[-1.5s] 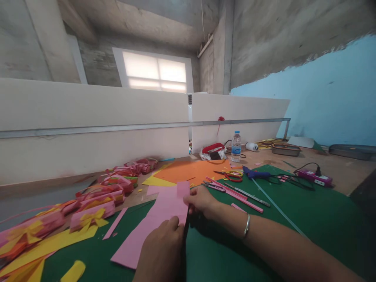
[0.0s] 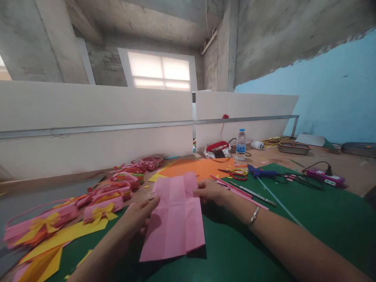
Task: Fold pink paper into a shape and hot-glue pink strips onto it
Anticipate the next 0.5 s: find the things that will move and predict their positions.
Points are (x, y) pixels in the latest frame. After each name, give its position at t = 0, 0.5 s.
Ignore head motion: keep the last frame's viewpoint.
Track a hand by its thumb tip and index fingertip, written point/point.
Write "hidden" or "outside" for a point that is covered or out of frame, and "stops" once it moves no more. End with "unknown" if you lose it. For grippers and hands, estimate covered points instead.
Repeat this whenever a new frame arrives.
creased pink paper sheet: (175, 215) (182, 225)
left hand: (160, 196)/(156, 209) (173, 201)/(173, 214)
right hand: (192, 194)/(196, 197) (191, 205)/(189, 203)

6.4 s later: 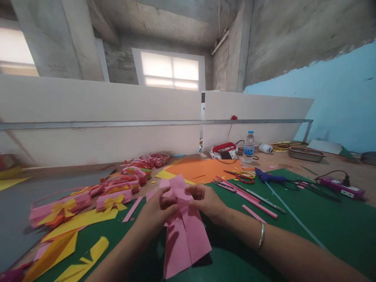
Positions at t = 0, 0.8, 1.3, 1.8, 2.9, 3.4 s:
creased pink paper sheet: (184, 226) (180, 234) (188, 237) (200, 238) (196, 239) (183, 230)
left hand: (181, 205)/(173, 189) (178, 203)/(173, 197) (181, 204)/(184, 202) unknown
right hand: (188, 206)/(184, 192) (182, 214)/(183, 199) (195, 215)/(197, 215) (201, 215)/(203, 212) (199, 218)/(200, 216) (195, 218)/(191, 211)

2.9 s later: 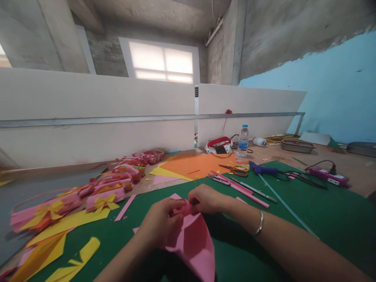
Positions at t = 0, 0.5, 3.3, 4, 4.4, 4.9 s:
creased pink paper sheet: (191, 233) (177, 226) (175, 205) (179, 208) (180, 217) (173, 213)
left hand: (181, 214)/(189, 210) (172, 199)/(173, 199) unknown
right hand: (193, 213)/(195, 210) (189, 213)/(186, 207) (195, 191)/(192, 188) (196, 195)/(192, 194) (193, 196)/(192, 197) (191, 193)/(189, 191)

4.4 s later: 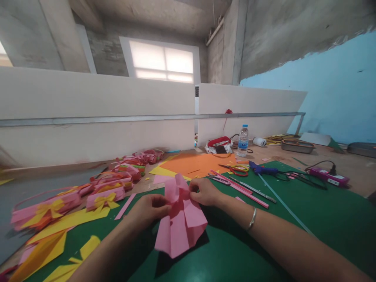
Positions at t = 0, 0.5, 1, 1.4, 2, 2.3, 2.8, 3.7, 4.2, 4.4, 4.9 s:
creased pink paper sheet: (180, 216) (172, 213) (186, 209) (185, 218) (192, 215) (192, 216) (187, 212) (170, 209) (168, 234) (173, 225) (177, 225)
left hand: (173, 207)/(172, 207) (167, 200)/(164, 205) (178, 195)/(176, 193) (174, 191)/(174, 198) unknown
right hand: (193, 196)/(191, 196) (190, 192)/(189, 190) (186, 197)/(174, 188) (184, 198)/(181, 195) (186, 204)/(179, 203) (187, 203)/(178, 197) (183, 190)/(183, 189) (195, 181)/(195, 195) (186, 190)/(184, 199) (183, 194)/(182, 185) (190, 202)/(188, 197)

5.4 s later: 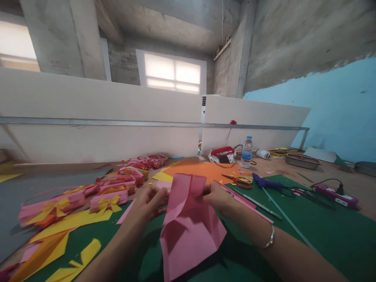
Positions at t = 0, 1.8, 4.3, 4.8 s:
creased pink paper sheet: (188, 224) (191, 252) (187, 263) (190, 273)
left hand: (170, 188)/(166, 194) (171, 233)/(174, 233) (174, 244)/(169, 250) (175, 244)/(171, 245)
right hand: (197, 203)/(191, 200) (198, 226)/(203, 222) (196, 240)/(206, 244) (190, 243)/(202, 241)

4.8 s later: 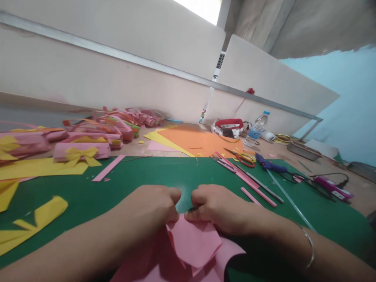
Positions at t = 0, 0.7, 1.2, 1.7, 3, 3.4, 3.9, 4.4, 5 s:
creased pink paper sheet: (185, 252) (184, 249) (186, 232) (182, 227) (192, 239) (191, 241) (191, 241) (194, 239) (199, 241)
left hand: (168, 216)/(164, 219) (164, 226)/(159, 225) (173, 208)/(166, 214) (177, 205)/(180, 204) (185, 213)/(196, 210) (187, 213)/(198, 214) (182, 213)/(201, 220) (181, 196)/(180, 198) (174, 207)/(175, 210)
right hand: (187, 219)/(201, 218) (199, 216)/(203, 219) (202, 214)/(210, 209) (196, 210)/(198, 200) (217, 206)/(206, 208) (201, 205)/(198, 201) (197, 204)/(195, 205) (199, 202)/(200, 204) (195, 205)/(186, 210)

